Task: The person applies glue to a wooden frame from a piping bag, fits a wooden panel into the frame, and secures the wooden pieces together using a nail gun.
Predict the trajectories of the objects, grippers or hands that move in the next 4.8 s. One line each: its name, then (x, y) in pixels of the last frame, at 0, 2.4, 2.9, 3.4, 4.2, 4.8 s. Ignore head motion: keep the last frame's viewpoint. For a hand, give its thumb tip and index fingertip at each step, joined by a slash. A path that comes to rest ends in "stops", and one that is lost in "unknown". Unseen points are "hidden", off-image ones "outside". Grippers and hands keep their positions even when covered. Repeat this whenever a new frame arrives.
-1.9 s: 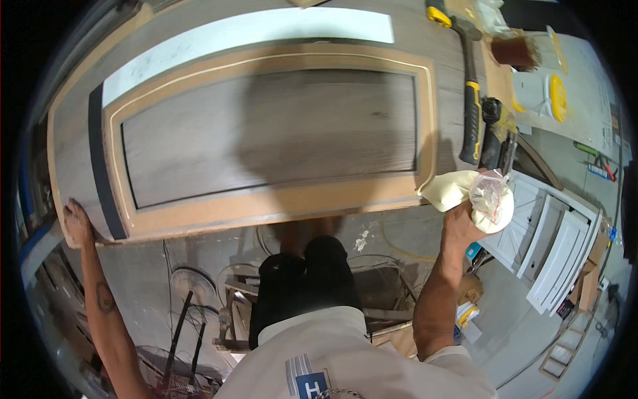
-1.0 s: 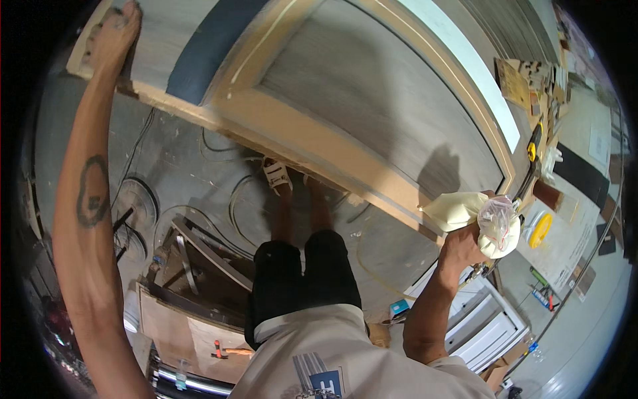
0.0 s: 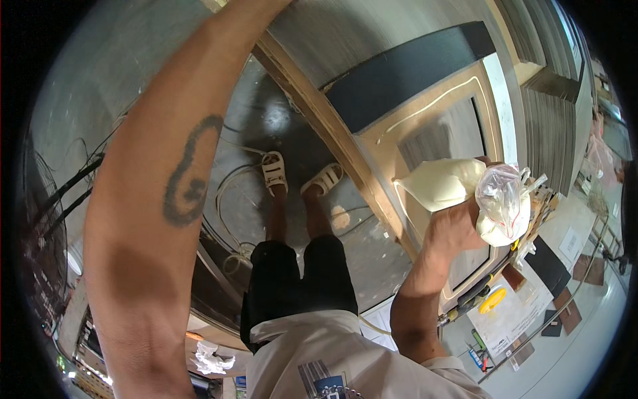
plastic piping bag of cream-colored glue: (471, 192) (536, 264) (534, 262) (525, 245) (526, 251) (526, 252)
right hand: (459, 172)/(482, 159) (523, 249)/(524, 238) (522, 246)/(518, 238) (515, 227)/(515, 230) (515, 242)/(516, 242) (512, 236)/(515, 240)

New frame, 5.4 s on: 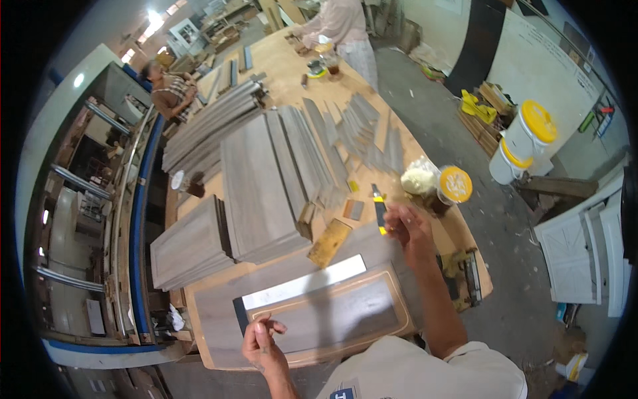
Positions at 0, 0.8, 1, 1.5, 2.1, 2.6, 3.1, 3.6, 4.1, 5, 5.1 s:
left hand: (257, 325)/(266, 316) (265, 321)/(277, 317) (289, 344)/(303, 337) (340, 323)/(343, 321) (369, 323)/(373, 272) (395, 330)/(384, 281) (367, 347)/(368, 293) (283, 344)/(291, 298) (198, 326)/(209, 327) (165, 271)/(158, 272) (185, 269)/(180, 263)
right hand: (404, 208)/(393, 209) (460, 224)/(463, 222) (462, 219)/(464, 217) (487, 225)/(485, 225) (347, 313)/(350, 284) (333, 333)/(328, 301) (330, 332)/(325, 291) (322, 333)/(311, 321) (275, 330)/(274, 328) (241, 249)/(253, 234) (274, 231)/(285, 216)

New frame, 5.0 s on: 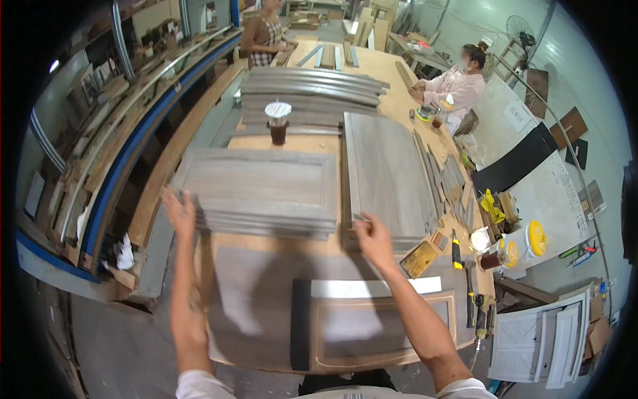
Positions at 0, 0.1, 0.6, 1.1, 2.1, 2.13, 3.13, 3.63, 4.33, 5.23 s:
gray wood-grain panel: (384, 175) (384, 175) (388, 175) (414, 208) (379, 342) (379, 341) (400, 324) (401, 325) (394, 327) (382, 325)
left hand: (194, 192)/(177, 187) (255, 208)/(242, 197) (366, 225)/(340, 218) (389, 283)/(389, 287) (329, 370)/(332, 370) (328, 369)/(332, 370) (318, 373)/(320, 375) (318, 374)/(318, 373) (322, 367)/(321, 359) (282, 358)/(284, 358)
right hand: (361, 226)/(370, 217) (409, 227)/(419, 219) (410, 238)/(413, 227) (429, 268)/(424, 266) (463, 312)/(470, 305) (463, 312)/(470, 305) (456, 314)/(465, 308) (453, 313)/(462, 307) (444, 308)/(452, 302) (441, 296)/(452, 290)

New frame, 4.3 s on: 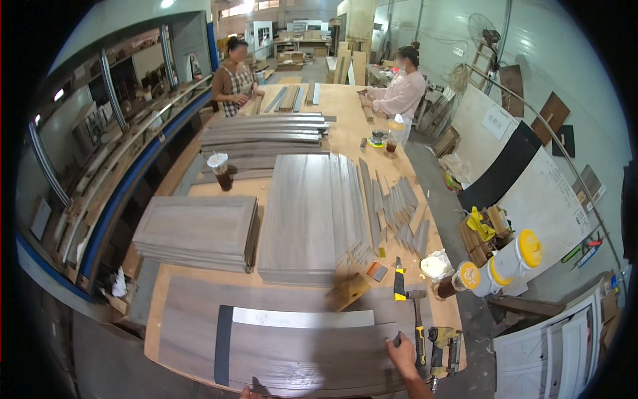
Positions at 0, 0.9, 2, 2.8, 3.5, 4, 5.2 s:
gray wood-grain panel: (311, 357) (308, 353) (324, 363) (313, 356) (318, 357) (319, 359) (324, 358)
left hand: (244, 386)/(252, 382) (221, 376)/(230, 379) (391, 333)/(384, 319) (395, 332)/(384, 320) (391, 331)/(384, 318) (392, 331)/(388, 320) (394, 342)/(384, 315)
right hand: (387, 341)/(401, 334) (383, 328)/(401, 321) (385, 392)/(395, 380) (390, 391)/(393, 384) (392, 388)/(397, 385) (390, 389)/(394, 384) (431, 349)/(449, 337)

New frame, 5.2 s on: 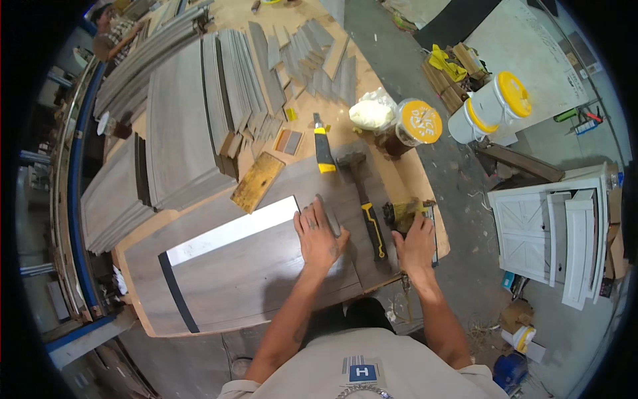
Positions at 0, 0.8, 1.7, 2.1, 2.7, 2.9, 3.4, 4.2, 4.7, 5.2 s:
gray wood-grain panel: (261, 274) (265, 269) (261, 271) (261, 272) (262, 271) (262, 270) (260, 276) (270, 264) (270, 266) (263, 270)
yellow and black pneumatic nail gun: (411, 216) (368, 220) (367, 216) (365, 216) (354, 208) (352, 210) (380, 218) (406, 311) (387, 310) (386, 308)
left hand: (343, 230)/(315, 200) (349, 233)/(312, 202) (356, 232)/(315, 202) (358, 235)/(314, 202) (353, 234)/(311, 202) (355, 238)/(311, 203) (343, 237)/(306, 207) (338, 297)/(359, 276) (343, 301)/(369, 272) (347, 298)/(370, 269)
right hand: (397, 233)/(418, 213) (371, 238)/(372, 237) (370, 235)/(373, 232) (369, 235)/(369, 233) (359, 225)/(361, 223) (358, 225)/(359, 223) (384, 236)/(387, 233) (400, 329)/(402, 322) (377, 324)/(384, 321) (377, 321)/(381, 324)

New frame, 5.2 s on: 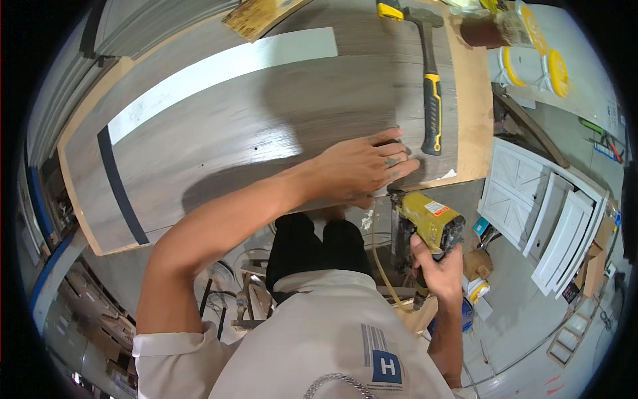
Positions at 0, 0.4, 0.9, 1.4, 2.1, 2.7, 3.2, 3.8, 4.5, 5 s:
gray wood-grain panel: (251, 138) (252, 138) (252, 138) (250, 138) (243, 143) (249, 145) (250, 143) (251, 143) (250, 145) (205, 181)
yellow and black pneumatic nail gun: (428, 222) (428, 222) (426, 220) (436, 211) (430, 203) (444, 118) (440, 117) (439, 116) (439, 118) (335, 154)
left hand: (369, 197)/(416, 163) (370, 198)/(416, 162) (365, 195)/(416, 162) (368, 196)/(414, 160) (370, 195)/(412, 154) (286, 213)/(284, 172) (291, 214)/(289, 174) (291, 216)/(290, 175) (293, 213)/(292, 172) (206, 216)/(179, 236)
right hand: (413, 238)/(413, 242) (413, 240)/(414, 239) (411, 240)/(413, 234) (420, 230)/(421, 234) (422, 221)/(427, 227) (447, 136)/(453, 144) (445, 136)/(448, 141) (445, 136)/(448, 139) (443, 140)/(446, 142) (347, 184)/(351, 178)

